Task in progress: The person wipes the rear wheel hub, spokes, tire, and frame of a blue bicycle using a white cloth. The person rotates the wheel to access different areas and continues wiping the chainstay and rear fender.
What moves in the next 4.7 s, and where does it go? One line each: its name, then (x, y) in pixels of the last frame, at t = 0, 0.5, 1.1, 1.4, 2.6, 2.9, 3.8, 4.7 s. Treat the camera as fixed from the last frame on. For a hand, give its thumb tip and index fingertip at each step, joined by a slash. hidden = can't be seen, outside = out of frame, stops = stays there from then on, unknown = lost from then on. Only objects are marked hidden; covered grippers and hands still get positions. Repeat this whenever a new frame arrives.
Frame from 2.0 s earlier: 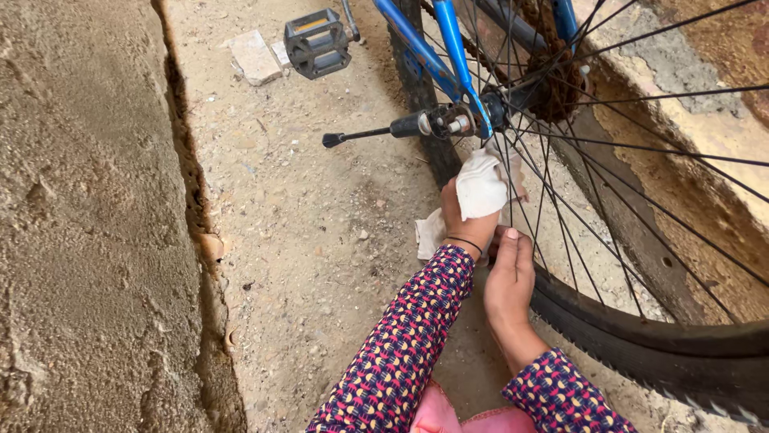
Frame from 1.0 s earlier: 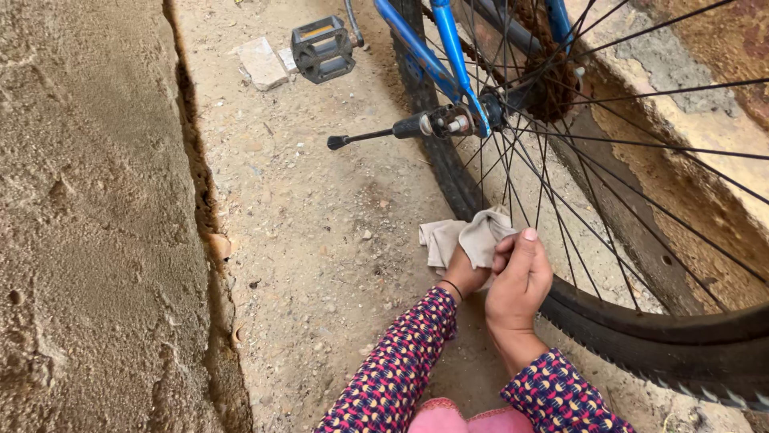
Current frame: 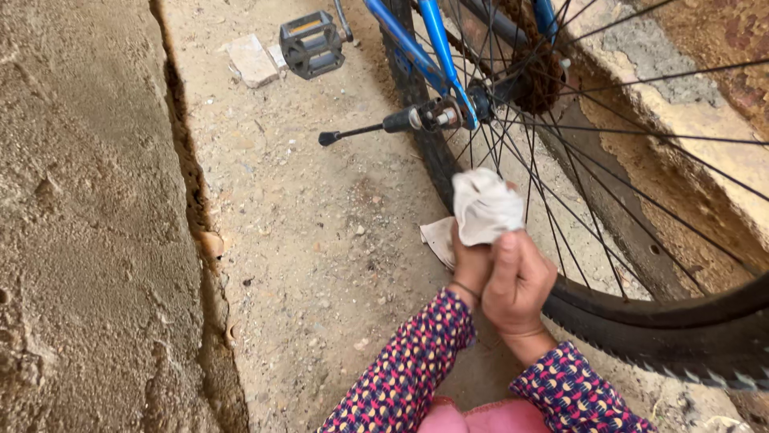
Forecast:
white cloth: (483, 212) (500, 202) (552, 300) (448, 239) (408, 277) (412, 279) (413, 282) (434, 291)
left hand: (494, 206)/(492, 195) (506, 208)/(503, 195) (520, 258)/(512, 243) (456, 246)/(448, 237) (489, 282)/(497, 250) (493, 281)/(507, 254) (477, 276)/(486, 255) (500, 273)/(505, 236)
right hand: (511, 238)/(494, 256) (502, 221)/(480, 251) (490, 216)/(465, 248) (477, 211)/(479, 227) (454, 282)/(454, 273) (493, 283)/(501, 277) (497, 282)/(494, 276) (498, 269)/(493, 267)

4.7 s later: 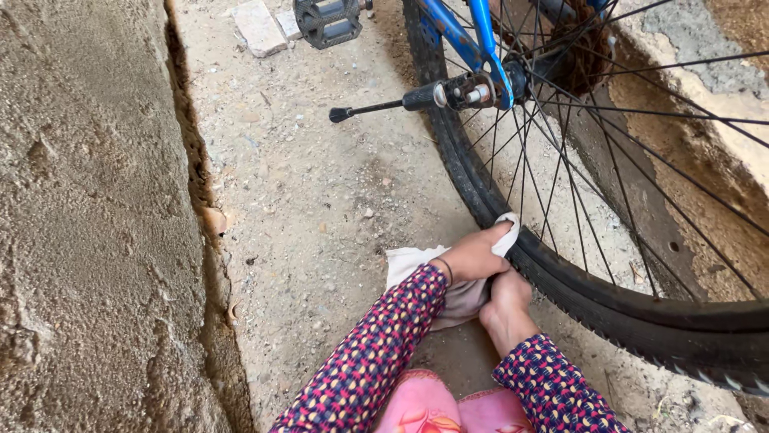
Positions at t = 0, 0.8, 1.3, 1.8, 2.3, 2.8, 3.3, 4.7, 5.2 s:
white cloth: (439, 279) (428, 267) (419, 267) (428, 264) (428, 272) (424, 274) (437, 224) (424, 261) (427, 245)
left hand: (508, 264)/(515, 227) (505, 250)/(515, 242) (491, 255)/(502, 235) (509, 256)/(515, 222) (520, 261)/(523, 237) (495, 262)/(505, 241) (484, 210)/(487, 196) (487, 243)/(489, 228) (481, 243)/(477, 210)
right hand: (504, 260)/(499, 258) (499, 261)/(493, 258) (495, 268)/(492, 258) (500, 259)/(491, 259) (509, 261)/(493, 256) (488, 261)/(481, 259) (483, 265)/(478, 251) stops

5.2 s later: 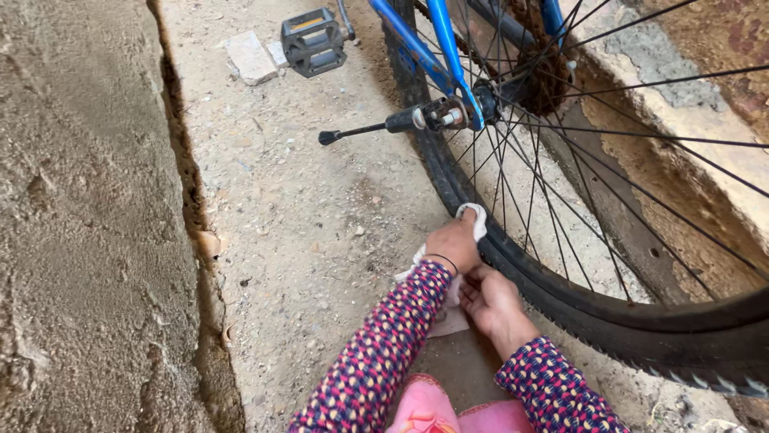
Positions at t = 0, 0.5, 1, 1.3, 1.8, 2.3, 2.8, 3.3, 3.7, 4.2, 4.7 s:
white cloth: (422, 257) (425, 244) (419, 258) (438, 288) (449, 257) (414, 249) (416, 253) (410, 252) (412, 256) (428, 249) (405, 241)
left hand: (474, 254)/(469, 221) (470, 224)/(478, 206) (466, 249)/(464, 218) (452, 240)/(465, 206) (471, 227)/(480, 193) (472, 249)/(480, 223) (474, 230)/(480, 218) (462, 228)/(464, 206) (465, 238)/(458, 200) (438, 194)/(455, 173) (461, 242)/(466, 213)

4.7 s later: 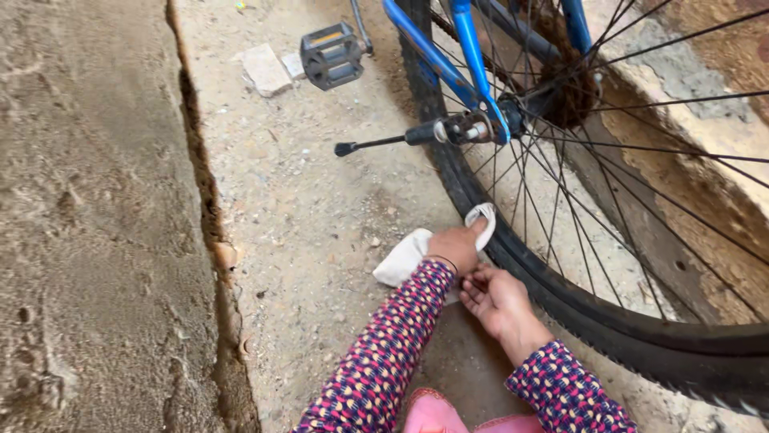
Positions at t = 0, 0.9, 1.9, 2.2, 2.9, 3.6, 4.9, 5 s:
white cloth: (412, 253) (402, 248) (402, 237) (404, 233) (396, 247) (387, 216) (410, 229) (402, 223)
left hand: (469, 253)/(474, 223) (451, 225)/(444, 200) (462, 218)/(463, 196) (460, 213)/(462, 187) (445, 222)/(441, 210) (435, 170)/(437, 154) (469, 211)/(471, 191) (458, 204)/(463, 187)
right hand: (478, 273)/(476, 266) (483, 264)/(480, 258) (485, 257)/(482, 249) (484, 258)/(480, 250) (486, 256)/(482, 248) (483, 252)/(477, 245) (490, 246)/(487, 238) (488, 246)/(484, 239)

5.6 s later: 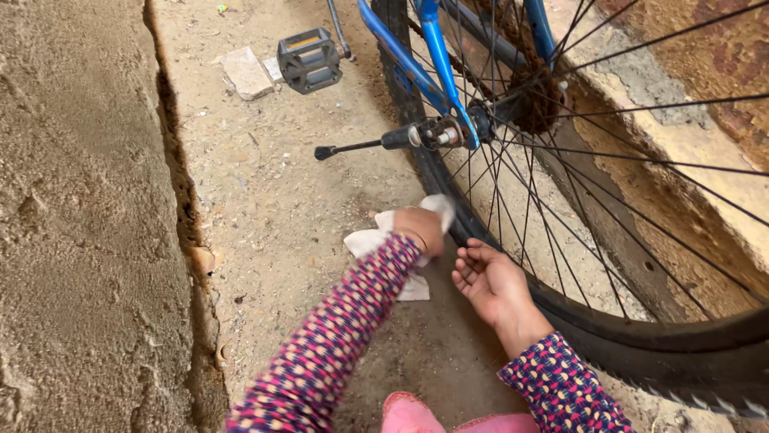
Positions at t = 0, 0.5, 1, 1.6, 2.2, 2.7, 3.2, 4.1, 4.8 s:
white cloth: (387, 238) (417, 225) (392, 212) (387, 221) (403, 229) (400, 221) (400, 222) (401, 225) (416, 254)
left hand: (433, 246)/(428, 232) (409, 186)/(413, 167) (445, 174)/(443, 160) (428, 169)/(427, 166) (449, 183)/(432, 174) (463, 195)/(451, 168) (445, 190)/(447, 176) (457, 204)/(463, 191) (464, 275)/(472, 263)

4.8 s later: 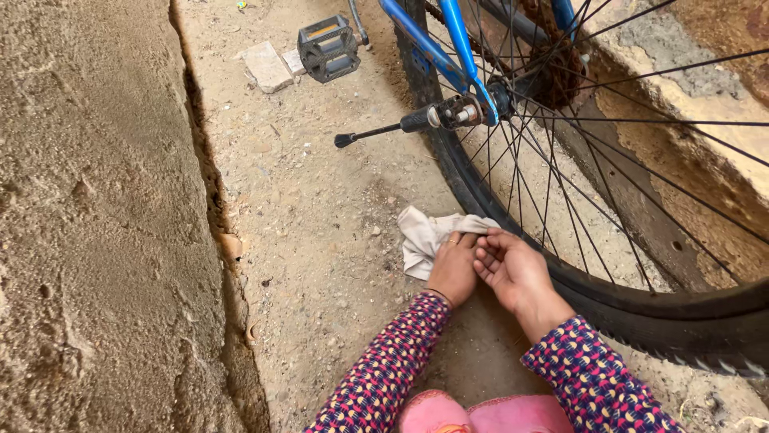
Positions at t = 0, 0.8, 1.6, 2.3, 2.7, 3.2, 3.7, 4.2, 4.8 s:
white cloth: (429, 235) (425, 229) (415, 213) (418, 223) (432, 223) (427, 237) (433, 240) (451, 259) (467, 267)
left hand: (477, 253)/(485, 241) (475, 250)/(480, 229) (461, 189)/(465, 177) (474, 232)/(471, 210) (488, 219)/(489, 215) (480, 246)/(479, 232) (494, 231)/(494, 222) (503, 288)/(501, 273) (514, 290)/(515, 275)
right hand: (495, 237)/(490, 232) (493, 252)/(489, 245) (487, 255)/(481, 250) (480, 248)/(475, 245) (496, 245)/(492, 246) (493, 256)/(491, 257) (497, 262)/(494, 266) (526, 288)/(523, 291) (527, 280)/(527, 281)

